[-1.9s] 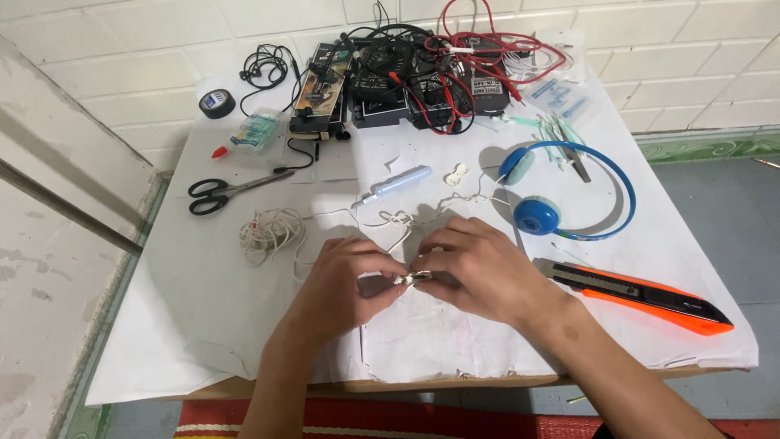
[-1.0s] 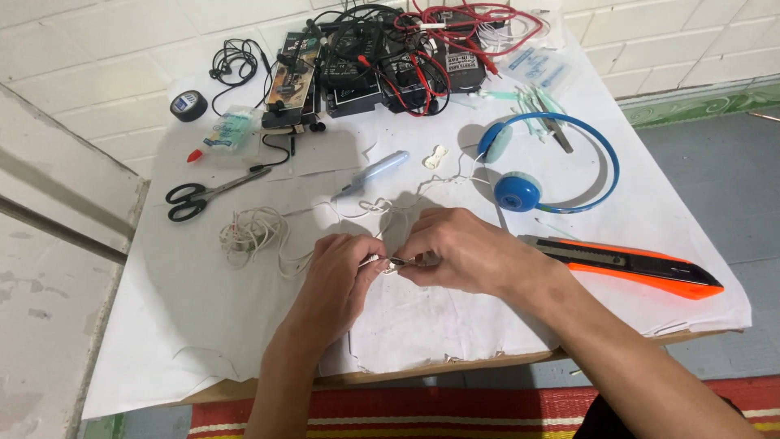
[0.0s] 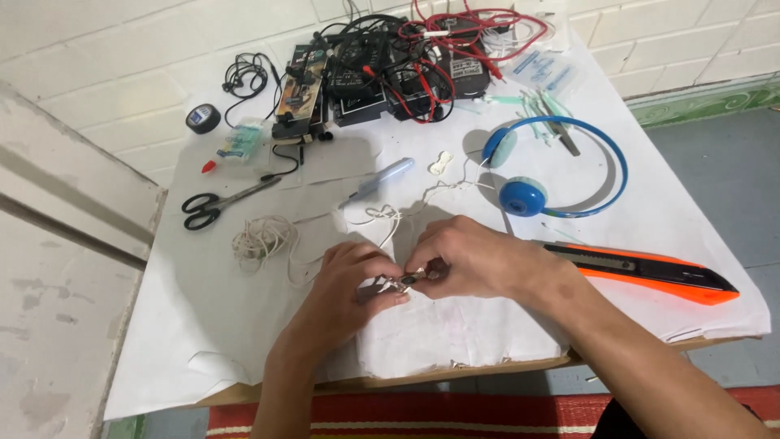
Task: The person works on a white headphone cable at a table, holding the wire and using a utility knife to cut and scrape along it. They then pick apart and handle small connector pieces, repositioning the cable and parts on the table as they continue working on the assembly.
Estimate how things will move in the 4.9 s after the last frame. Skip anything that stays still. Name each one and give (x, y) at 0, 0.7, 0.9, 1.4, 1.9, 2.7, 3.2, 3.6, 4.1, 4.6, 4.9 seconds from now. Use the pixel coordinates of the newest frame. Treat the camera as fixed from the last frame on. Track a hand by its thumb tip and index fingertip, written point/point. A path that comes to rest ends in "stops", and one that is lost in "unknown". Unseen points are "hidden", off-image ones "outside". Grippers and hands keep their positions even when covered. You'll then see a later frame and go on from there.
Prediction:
orange and black utility knife: (642, 272) (642, 272) (642, 272) (642, 272) (642, 272) (642, 272) (642, 272) (642, 272) (642, 272) (638, 249) (708, 205)
white plastic casing half: (440, 162) (440, 162) (440, 162) (440, 162) (440, 162) (440, 162) (442, 153) (443, 146) (466, 264) stops
white plastic casing half: (396, 285) (396, 290) (395, 288) (399, 289) (399, 277) (393, 276) (436, 328) (421, 305) (442, 304) (468, 305) (472, 310)
white headphone cable with inline circuit board: (409, 279) (412, 281) (412, 282) (411, 281) (410, 255) stops
left hand: (402, 300)/(403, 279) (410, 301)/(408, 287) (412, 305)/(405, 293) (411, 311)/(398, 296) (373, 285)/(377, 269) (390, 296)/(380, 281) (378, 312)/(384, 289) (419, 324)/(415, 296) (439, 319)/(434, 286) (476, 327)/(472, 308) (486, 347)/(481, 307)
right hand: (420, 287)/(423, 282) (417, 287)/(414, 281) (418, 289)/(416, 283) (415, 291)/(424, 285) (424, 268)/(411, 252) (511, 311)/(506, 287) (466, 173)/(439, 177) (455, 166)/(444, 152) (608, 248)/(590, 205) (620, 290)/(612, 242) (689, 249)/(673, 193)

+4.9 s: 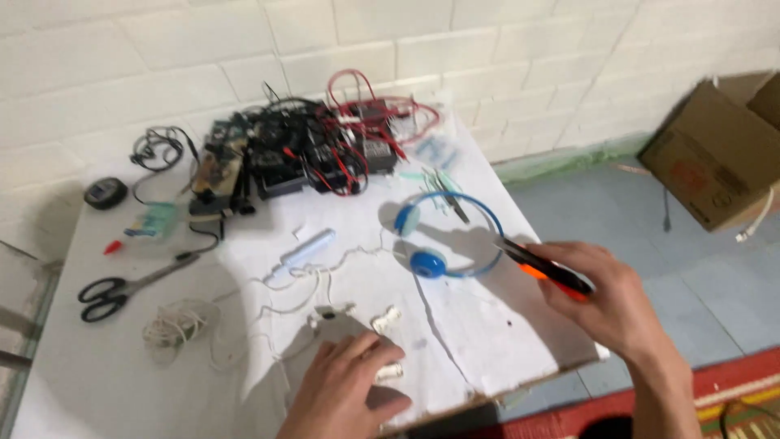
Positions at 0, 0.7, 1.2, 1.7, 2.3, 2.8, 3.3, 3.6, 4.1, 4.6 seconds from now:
orange and black utility knife: (546, 268) (520, 311) (374, 250) (326, 219) (341, 213) stops
light blue craft knife: (305, 250) (305, 250) (305, 250) (305, 250) (464, 280) (460, 305) (435, 351) stops
left hand: (403, 405)/(397, 366) (381, 400)/(370, 369) (390, 387)/(386, 368) (363, 413)/(362, 375) (387, 411)/(383, 372) (392, 394)/(381, 358) (386, 389)/(379, 366) (383, 385)/(381, 369) stops
right hand: (544, 299)/(528, 255) (530, 336)/(521, 293) (389, 253)/(380, 238) (328, 256)/(312, 239) (483, 277)/(461, 299) (456, 316)/(452, 296) (426, 367)/(429, 347) (428, 371)/(431, 349) (428, 361)/(432, 347) (434, 356)/(436, 345)

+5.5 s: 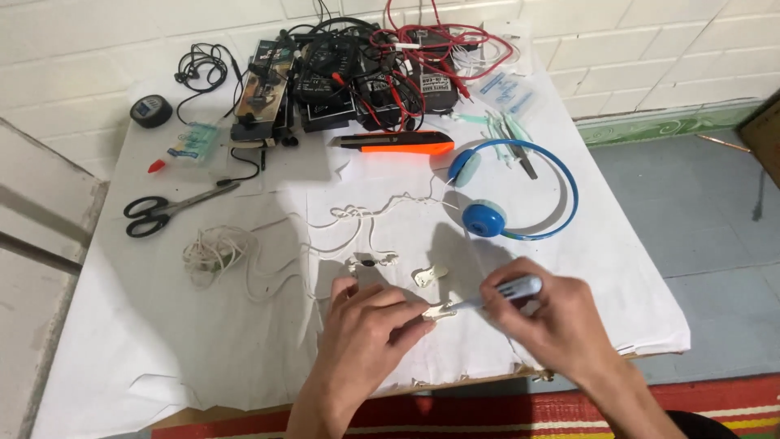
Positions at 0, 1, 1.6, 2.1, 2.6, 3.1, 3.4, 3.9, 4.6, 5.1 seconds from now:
light blue craft knife: (500, 294) (486, 293) (499, 285) (492, 291) (485, 302) (501, 294) (503, 293) (484, 288) (506, 283) (503, 294)
white plastic casing half: (439, 311) (441, 310) (442, 313) (445, 314) (439, 316) (451, 312) (439, 314) (438, 306) (453, 304) (444, 306)
right hand: (482, 303)/(485, 293) (477, 299)/(478, 291) (479, 293)/(480, 289) (477, 303)/(473, 294) (485, 305)/(480, 295) (486, 300)/(480, 293) (488, 300)/(485, 292) (490, 293)/(484, 286) (486, 296)/(479, 288) (499, 297)/(493, 288)

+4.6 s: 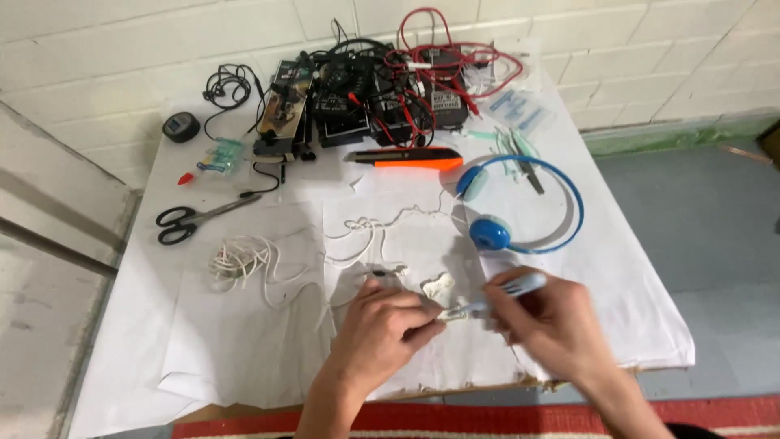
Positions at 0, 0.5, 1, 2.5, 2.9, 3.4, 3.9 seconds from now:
light blue craft knife: (503, 294) (500, 304) (506, 322) (499, 301) (498, 301) (493, 298) (497, 289)
right hand: (484, 306)/(478, 298) (496, 307)/(491, 298) (501, 332)/(496, 311) (495, 307)/(488, 298) (486, 301)/(486, 307) (489, 296)/(485, 297) (478, 297)/(472, 298)

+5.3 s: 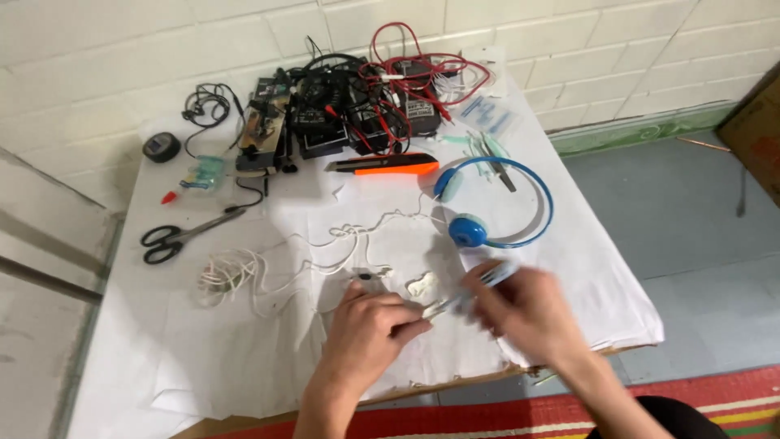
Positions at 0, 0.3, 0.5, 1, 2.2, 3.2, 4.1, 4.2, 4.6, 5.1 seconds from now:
light blue craft knife: (475, 285) (483, 280) (490, 284) (488, 291) (471, 300) (530, 276) (482, 293) (470, 305) (471, 306) (498, 289)
right hand: (472, 282)/(470, 293) (470, 285)/(466, 289) (480, 285)/(475, 293) (481, 286)/(478, 302) (461, 305)/(451, 302) (518, 284)/(501, 264) (464, 308)/(465, 297) (467, 310)/(467, 298) (470, 303)/(471, 294) (486, 292)/(490, 285)

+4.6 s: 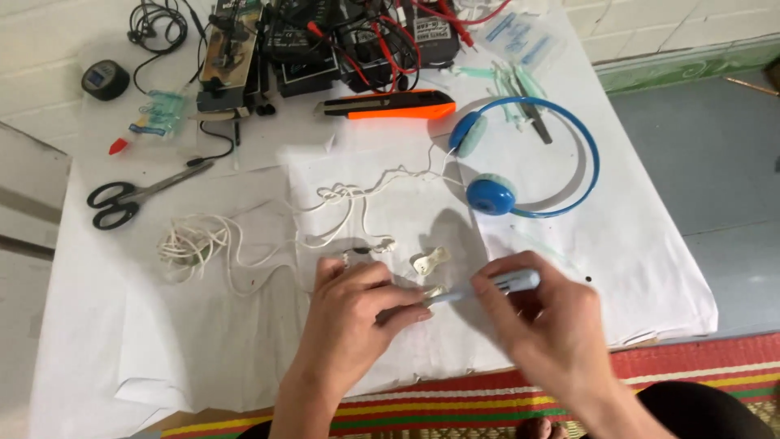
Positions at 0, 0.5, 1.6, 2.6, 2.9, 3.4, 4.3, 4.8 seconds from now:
light blue craft knife: (489, 288) (524, 269) (508, 270) (518, 284) (514, 289) (494, 308) (483, 298) (499, 314)
left hand: (429, 314)/(424, 303) (429, 315)/(424, 303) (427, 316)/(424, 305) (426, 316)/(424, 305) (425, 316)/(423, 306) (427, 316)/(426, 302) (425, 321)/(425, 303) (418, 270)/(408, 247)
right hand: (488, 284)/(489, 273) (509, 272)/(514, 263) (490, 280)/(494, 269) (507, 287)/(518, 273) (488, 289)/(499, 277) (480, 305)/(489, 291) (467, 303)/(475, 291) (486, 323)/(489, 305)

